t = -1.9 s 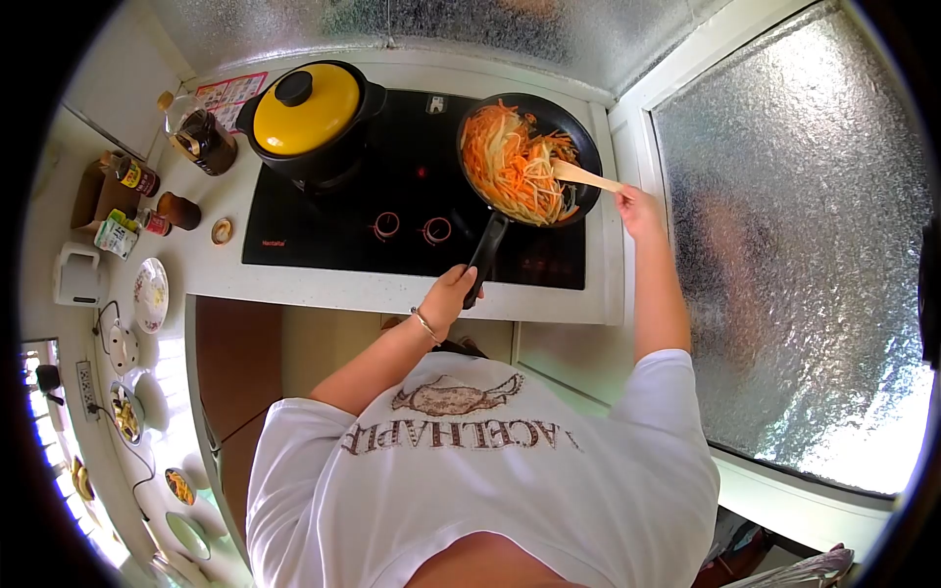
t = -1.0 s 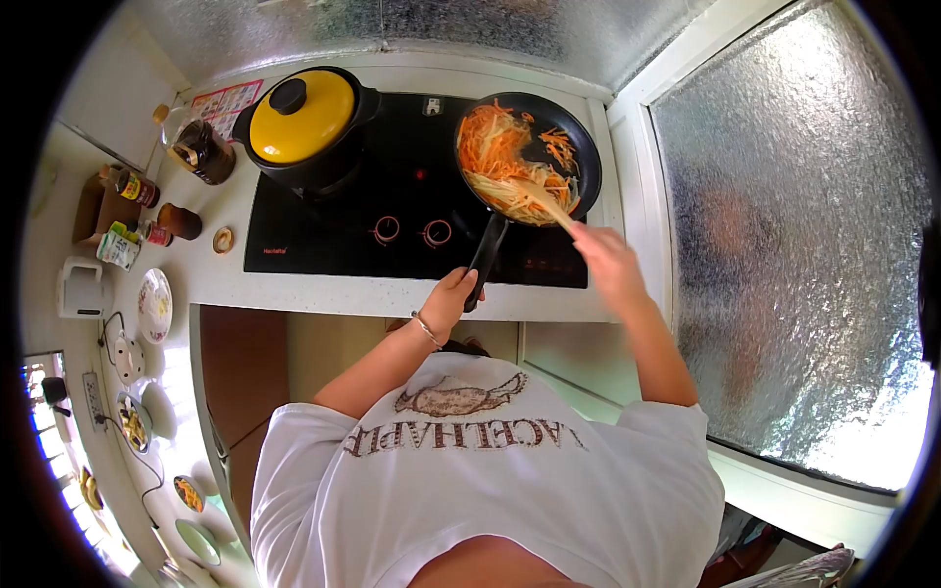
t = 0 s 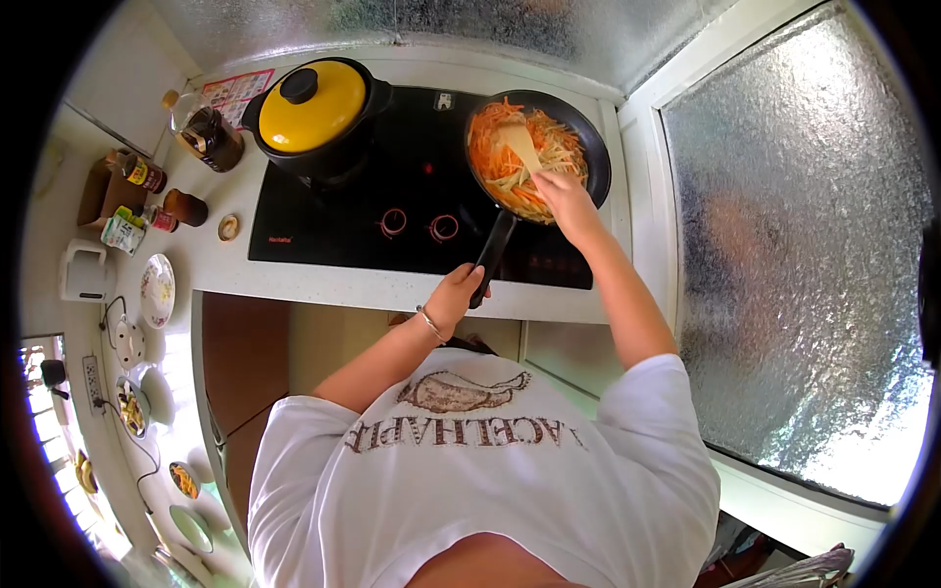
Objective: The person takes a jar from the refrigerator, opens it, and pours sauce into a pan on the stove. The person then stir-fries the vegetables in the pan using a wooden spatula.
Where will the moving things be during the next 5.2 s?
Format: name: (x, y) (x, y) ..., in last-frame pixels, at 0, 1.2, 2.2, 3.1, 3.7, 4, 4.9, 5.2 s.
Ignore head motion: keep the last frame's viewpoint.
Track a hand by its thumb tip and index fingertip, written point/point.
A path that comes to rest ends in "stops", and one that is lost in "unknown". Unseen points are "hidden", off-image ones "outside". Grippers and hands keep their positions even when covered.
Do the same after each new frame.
wooden spatula: (525, 148) (536, 132) (519, 169) (555, 167) (562, 169) (553, 193) (539, 148) (534, 160)
right hand: (544, 190)/(541, 175) (559, 159)/(553, 145) (554, 201)/(542, 188) (581, 187)/(575, 174) (595, 184)/(592, 172) (593, 197)/(588, 191) (572, 131)/(569, 137) (574, 138)/(568, 143)

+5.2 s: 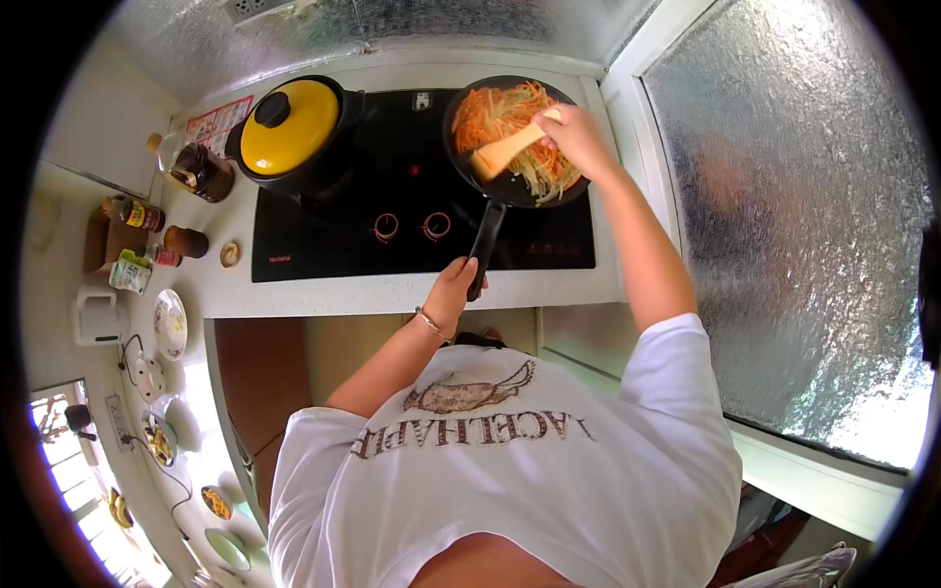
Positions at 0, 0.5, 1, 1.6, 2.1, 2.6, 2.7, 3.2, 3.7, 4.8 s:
wooden spatula: (510, 146) (553, 144) (593, 142) (573, 147) (535, 153) (505, 102) (498, 116) (544, 121) (527, 139) (506, 129)
right hand: (547, 117)/(543, 123) (562, 133)/(561, 132) (621, 123)/(620, 133) (617, 125)/(611, 130) (567, 161)/(562, 154) (539, 120)/(531, 110) (527, 134)/(520, 123) (556, 134)/(551, 127) (556, 152)/(548, 143) (533, 147)/(526, 136)

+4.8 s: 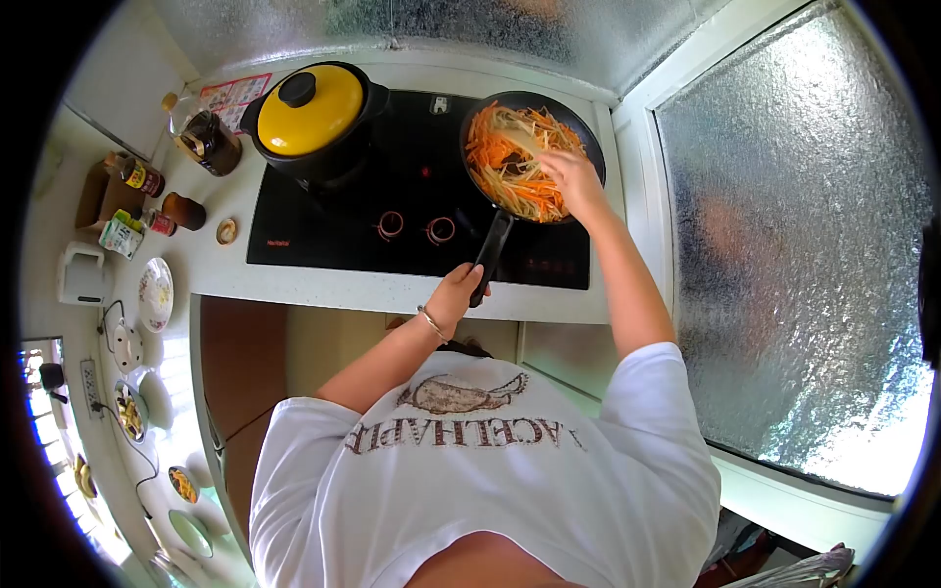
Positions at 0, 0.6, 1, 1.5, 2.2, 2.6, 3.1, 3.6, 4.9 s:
wooden spatula: (528, 146) (567, 155) (550, 178) (521, 144) (557, 133) (568, 128) (539, 151) (584, 125) (590, 160)
right hand: (551, 166)/(546, 154) (590, 165)/(587, 156) (577, 191)/(572, 182) (556, 138)/(551, 135) (598, 131)/(587, 136) (606, 131)/(599, 131) (563, 166)/(558, 157) (606, 141)/(603, 132) (626, 154)/(619, 157)

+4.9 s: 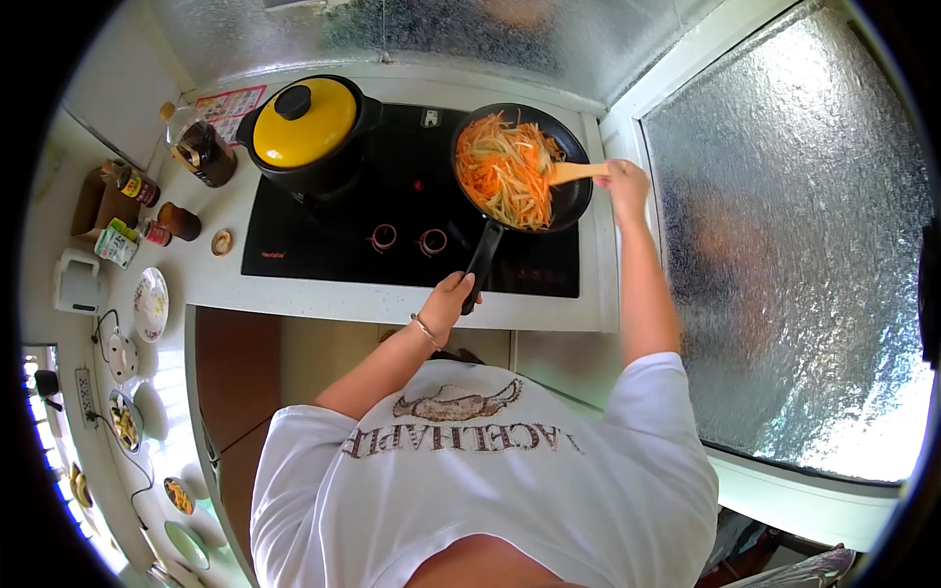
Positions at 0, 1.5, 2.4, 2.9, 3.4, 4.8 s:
wooden spatula: (578, 171) (531, 167) (545, 172) (561, 176) (574, 210) (537, 151)
right hand: (613, 164)/(606, 167) (544, 147)/(552, 150) (562, 168)/(559, 163) (593, 178)/(591, 175) (606, 193)/(602, 190) (574, 148)/(570, 147)

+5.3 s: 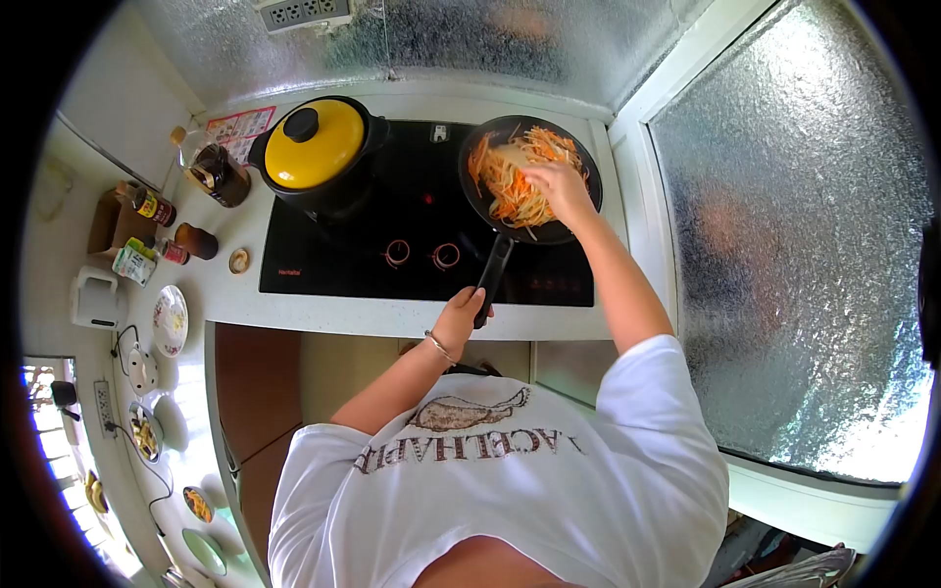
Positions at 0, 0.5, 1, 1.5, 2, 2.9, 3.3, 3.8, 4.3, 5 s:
wooden spatula: (515, 159) (574, 162) (568, 210) (570, 179) (574, 174) (545, 153) (538, 184) (538, 177) (532, 165) (580, 152)
right hand: (534, 178)/(531, 169) (589, 177)/(587, 170) (588, 221)/(585, 212) (594, 194)/(591, 187) (591, 193)/(587, 183) (558, 166)/(556, 160) (564, 194)/(561, 188) (554, 182)/(551, 175) (561, 158)/(560, 153) (601, 143)/(599, 146)

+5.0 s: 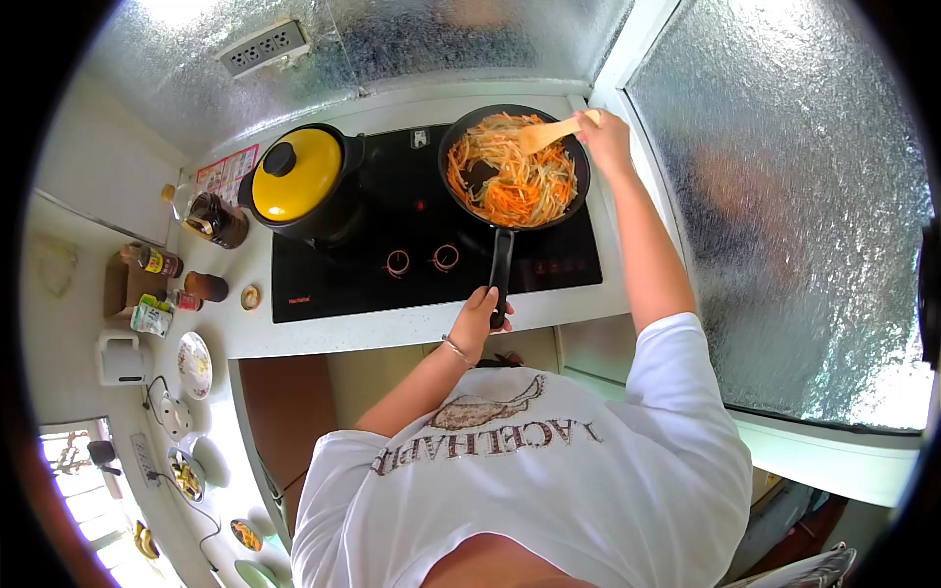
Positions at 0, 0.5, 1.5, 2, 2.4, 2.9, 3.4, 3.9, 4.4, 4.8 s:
wooden spatula: (554, 131) (524, 172) (555, 145) (580, 172) (568, 175) (539, 159) (533, 194) (536, 155) (558, 144) (524, 171)
right hand: (573, 118)/(573, 121) (548, 164)/(544, 159) (573, 148)/(569, 144) (598, 142)/(599, 154) (601, 149)/(598, 159) (560, 162)/(559, 156) (552, 201)/(548, 192) (553, 166)/(551, 158) (574, 152)/(571, 146) (547, 168)/(543, 162)

